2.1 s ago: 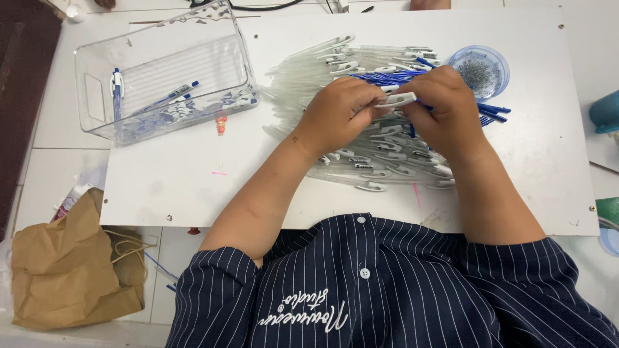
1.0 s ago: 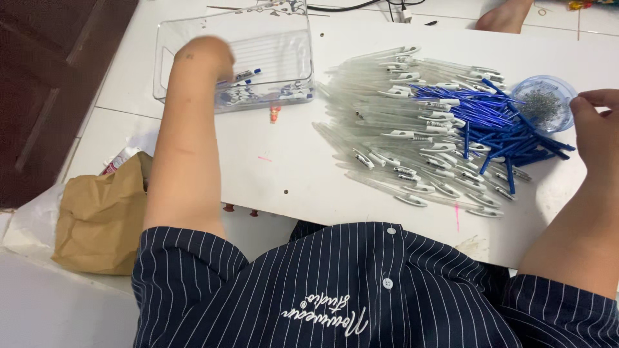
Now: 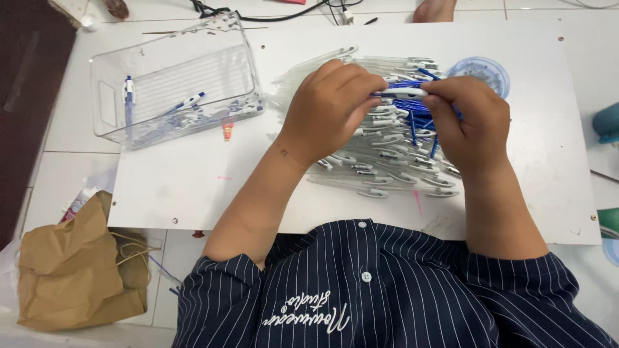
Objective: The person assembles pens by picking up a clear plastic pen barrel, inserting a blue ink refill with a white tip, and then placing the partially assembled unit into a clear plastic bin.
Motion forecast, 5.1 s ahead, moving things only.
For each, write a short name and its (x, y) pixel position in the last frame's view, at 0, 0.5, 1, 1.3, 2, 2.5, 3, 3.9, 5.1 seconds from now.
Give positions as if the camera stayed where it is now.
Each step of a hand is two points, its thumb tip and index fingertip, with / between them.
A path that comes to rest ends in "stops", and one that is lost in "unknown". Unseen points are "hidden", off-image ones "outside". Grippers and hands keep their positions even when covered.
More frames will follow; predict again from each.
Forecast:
clear pen with white clip: (385, 94) (379, 97) (362, 85) (353, 76) (350, 78) (353, 81) (383, 97) (351, 73) (350, 82)
blue plastic plunger rod: hidden hidden (432, 80) (468, 76) (455, 83) (450, 93) hidden hidden hidden
left hand: (379, 98)/(381, 90) (373, 101)/(375, 95) (357, 93)/(358, 86) (346, 85)/(346, 77) (344, 86)/(345, 78) (348, 90)/(348, 83) (361, 92)/(382, 93) (345, 79)/(349, 72) (355, 82)/(354, 85)
right hand: (428, 93)/(427, 89) (420, 85)/(417, 99) (464, 68)/(457, 85) (494, 74)/(487, 78) (480, 86)/(475, 82) (458, 103)/(467, 103) (415, 91)/(398, 98) (441, 88)/(433, 91) (422, 90)/(415, 83)

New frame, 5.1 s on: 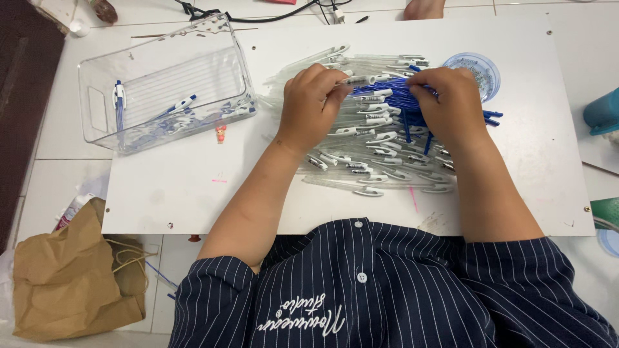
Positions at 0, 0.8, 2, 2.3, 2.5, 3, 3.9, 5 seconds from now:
clear pen with white clip: (343, 82) (361, 98) (358, 92) (359, 95) (359, 95) (359, 95) hidden hidden
clear pen with white clip: (172, 109) (172, 109) (172, 109) (172, 109) (171, 107) (170, 101) (370, 94) (343, 80)
blue plastic plunger rod: hidden hidden hidden hidden hidden hidden (405, 93) (448, 80)
left hand: (348, 82)/(347, 86) (363, 101)/(365, 98) (357, 112)/(357, 98) (348, 98)/(343, 85) (223, 62)/(218, 47) (176, 117)/(168, 103) (361, 101)/(367, 94) (336, 89)/(340, 81)
right hand: (416, 89)/(408, 82) (396, 101)/(398, 83) (473, 68)/(471, 72) (485, 61)/(485, 66) (509, 61)/(506, 63) (495, 67)/(496, 64) (411, 96)/(409, 88) (472, 83)/(467, 86)

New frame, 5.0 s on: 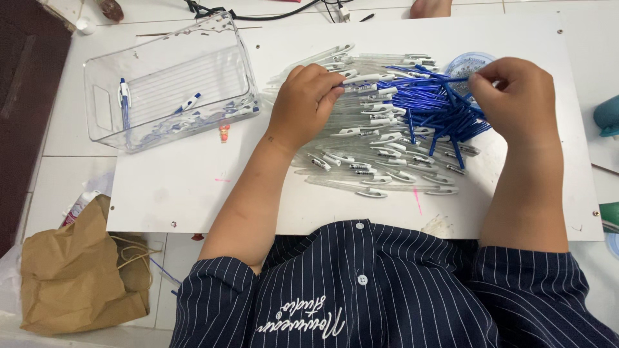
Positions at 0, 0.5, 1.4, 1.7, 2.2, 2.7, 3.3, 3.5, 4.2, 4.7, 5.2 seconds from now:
clear pen with white clip: (346, 80) (357, 90) (345, 79) (336, 68) (349, 80) (389, 88) (342, 94) hidden hidden hidden hidden
clear pen with white clip: (180, 109) (180, 109) (180, 109) (180, 109) (180, 109) (180, 109) (180, 109) (180, 109) (164, 74) (359, 98) (367, 113)
blue ink refill: hidden hidden (413, 83) (429, 73) (419, 88) hidden hidden hidden hidden hidden hidden
left hand: (339, 89)/(343, 81) (351, 95)/(364, 91) (337, 82)/(347, 72) (330, 75)/(334, 67) (340, 82)/(349, 76) (372, 78)/(395, 79) (341, 101)/(347, 89) (321, 87)/(322, 73) (181, 70)/(185, 61) (366, 99)/(382, 84) (368, 118)/(388, 105)
right hand: (479, 83)/(473, 87) (436, 100)/(435, 94) (442, 89)/(438, 87) (465, 85)/(460, 81) (438, 99)/(439, 85) (427, 84)/(425, 113) (486, 50)/(471, 58) (506, 47)/(488, 56) (501, 51)/(497, 57) (417, 98)/(406, 84) (405, 99)/(406, 108)

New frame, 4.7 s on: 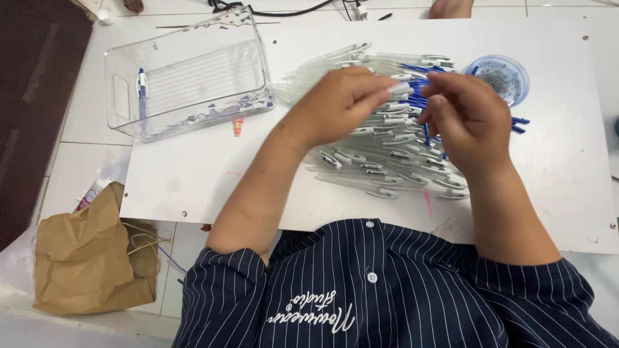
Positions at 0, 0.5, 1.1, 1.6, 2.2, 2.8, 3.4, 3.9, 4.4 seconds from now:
clear pen with white clip: (383, 94) (388, 110) (358, 90) (363, 94) (403, 98) (348, 74) (362, 74) (386, 90) (383, 96)
blue plastic plunger rod: hidden hidden (482, 67) (471, 77) hidden hidden hidden hidden hidden
left hand: (387, 96)/(403, 82) (386, 116)/(407, 103) (360, 95)/(383, 72) (362, 99)/(377, 84) (393, 87)/(419, 97) (343, 79)/(365, 66) (372, 78)/(375, 74) (402, 96)/(395, 97) (393, 107)/(396, 87)
right hand: (438, 97)/(429, 82) (424, 99)/(426, 107) (517, 63)/(509, 77) (450, 87)/(452, 95) (434, 83)/(412, 110) (467, 84)/(465, 100) (480, 84)/(472, 95) (420, 108)/(420, 87) (472, 78)/(470, 77)

